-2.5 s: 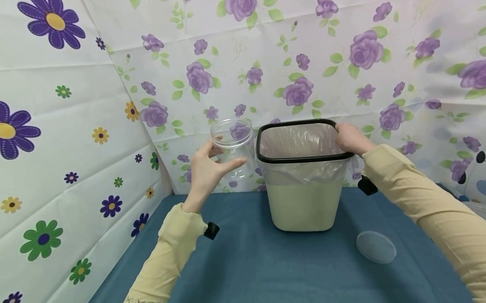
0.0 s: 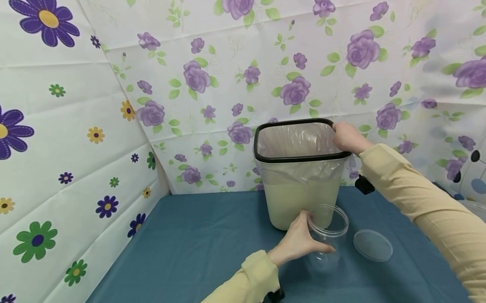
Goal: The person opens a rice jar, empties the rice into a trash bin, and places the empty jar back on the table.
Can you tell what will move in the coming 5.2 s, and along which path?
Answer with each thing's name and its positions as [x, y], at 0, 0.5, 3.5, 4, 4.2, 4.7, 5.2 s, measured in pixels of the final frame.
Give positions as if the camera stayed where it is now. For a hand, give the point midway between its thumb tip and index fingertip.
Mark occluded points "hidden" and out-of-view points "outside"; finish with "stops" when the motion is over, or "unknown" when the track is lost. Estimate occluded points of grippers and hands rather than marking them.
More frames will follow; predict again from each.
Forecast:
left hand: [320, 230] [328, 229] [269, 155] stops

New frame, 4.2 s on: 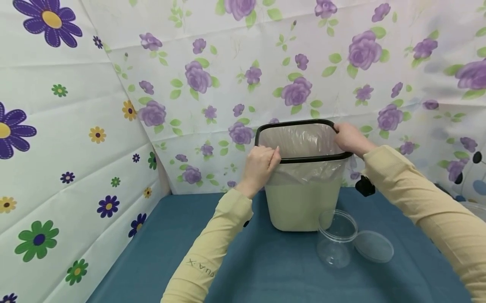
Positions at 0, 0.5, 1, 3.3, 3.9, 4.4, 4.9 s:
clear jar of rice: hidden hidden [454, 242] hidden hidden [457, 220] [420, 205]
clear screw lid of the rice jar: hidden hidden hidden hidden hidden [465, 200] [426, 183]

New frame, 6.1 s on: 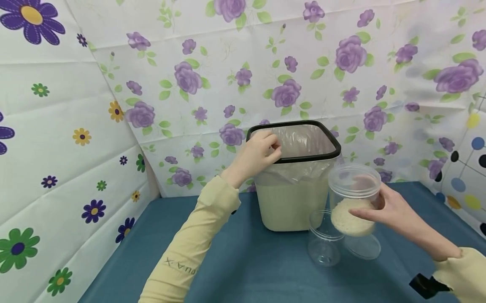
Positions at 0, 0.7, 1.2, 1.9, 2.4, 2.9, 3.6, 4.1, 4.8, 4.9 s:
clear jar of rice: [354, 202] [330, 206] [318, 206] [313, 206] [313, 209] [313, 213] [312, 212] [309, 217] stops
clear screw lid of the rice jar: [354, 179] [329, 181] [318, 178] [311, 178] [309, 180] [309, 183] [309, 186] [305, 190] stops
left hand: [275, 150] [313, 172] [326, 180] [320, 181] [319, 179] [311, 175] [317, 174] [316, 194] stops
right hand: [348, 191] [323, 195] [309, 195] [304, 187] [301, 193] [299, 193] [302, 193] [299, 199] [299, 195] [300, 195]

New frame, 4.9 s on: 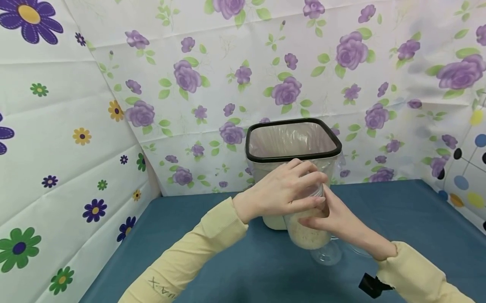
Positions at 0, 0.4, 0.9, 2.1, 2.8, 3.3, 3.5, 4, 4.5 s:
left hand: [317, 192] [317, 186] [311, 181] [316, 196] [315, 189] [311, 181] [308, 180] [309, 181] [314, 199]

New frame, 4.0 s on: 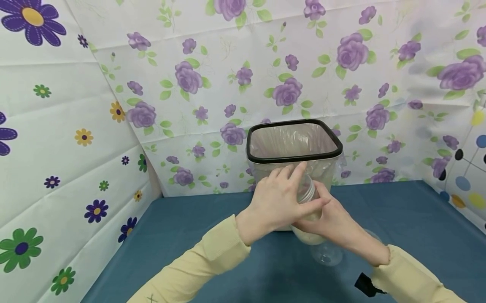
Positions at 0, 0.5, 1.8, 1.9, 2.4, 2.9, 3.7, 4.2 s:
clear jar of rice: [308, 214] [306, 217] stops
left hand: [310, 182] [315, 199] [313, 190] [312, 188] [313, 182] [314, 195] [313, 200] [311, 192]

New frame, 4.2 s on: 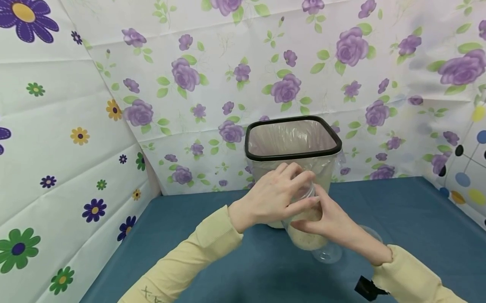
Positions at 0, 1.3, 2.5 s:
clear jar of rice: [305, 218] [306, 214] [335, 207]
clear screw lid of the rice jar: [298, 192] [280, 182] hidden
left hand: [310, 190] [288, 173] [280, 212]
right hand: [292, 200] [295, 201] [324, 194]

